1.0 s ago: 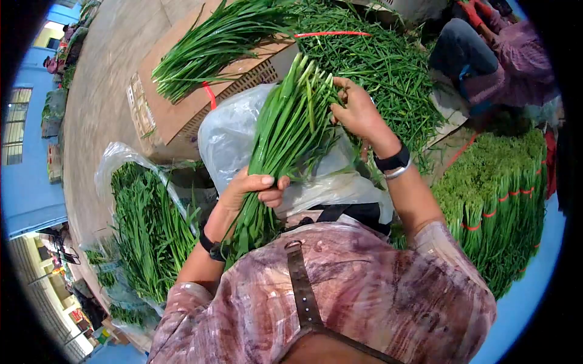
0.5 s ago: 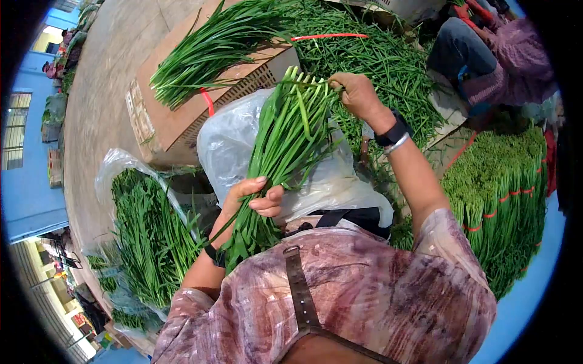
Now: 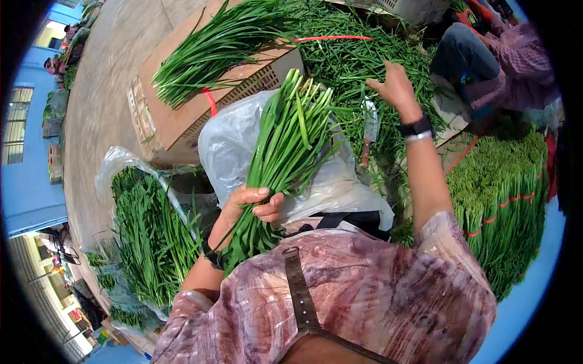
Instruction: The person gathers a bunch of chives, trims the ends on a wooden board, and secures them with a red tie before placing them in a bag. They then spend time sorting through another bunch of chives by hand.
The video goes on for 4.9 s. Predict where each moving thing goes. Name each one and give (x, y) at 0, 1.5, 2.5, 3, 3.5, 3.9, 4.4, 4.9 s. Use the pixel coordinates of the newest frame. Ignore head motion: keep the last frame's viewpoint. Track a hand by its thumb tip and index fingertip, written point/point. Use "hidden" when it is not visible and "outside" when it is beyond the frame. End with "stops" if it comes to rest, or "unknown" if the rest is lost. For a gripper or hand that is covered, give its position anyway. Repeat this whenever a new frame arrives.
bunch of green chives: (281, 153) (289, 160) (271, 139) (277, 137) (273, 142) (279, 145) stops
left hand: (263, 189)/(277, 185) (292, 198)/(290, 186) (234, 173)/(251, 138) (233, 173)/(251, 139) (235, 171)/(257, 141) (239, 172)/(262, 145) stops
right hand: (367, 76)/(382, 68) (307, 96)/(319, 89) (345, 125)/(343, 119) (358, 96)/(355, 98) (312, 99)/(315, 84) (358, 84)/(357, 79) (338, 97)/(341, 102) (352, 75)/(350, 79)

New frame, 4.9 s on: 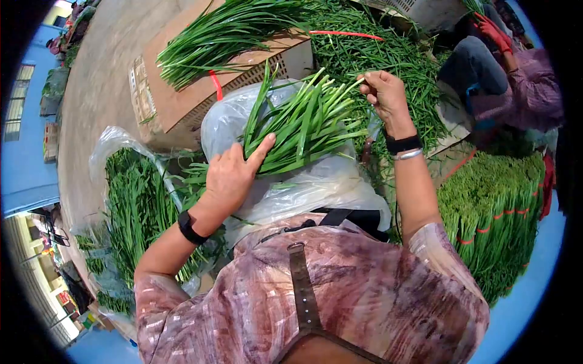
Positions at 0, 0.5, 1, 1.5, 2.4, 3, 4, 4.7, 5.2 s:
bunch of green chives: (287, 135) (282, 137) (286, 137) (284, 141) (282, 141) (274, 140) (283, 141) (284, 151) (282, 151)
left hand: (246, 163)/(273, 137) (244, 162)/(272, 134) (245, 162)/(273, 137) (247, 163)/(273, 138) (243, 161)/(266, 133) (234, 153)/(247, 120) (242, 155)/(266, 131) (239, 156)/(258, 129) (243, 157)/(261, 133)
right hand: (366, 72)/(364, 76) (314, 92)/(326, 74) (353, 62)/(357, 48) (343, 59)/(351, 53) (341, 108)/(344, 96) (344, 143)/(343, 136) (373, 97)/(370, 91) (346, 142)/(346, 145) (346, 145)/(339, 137)

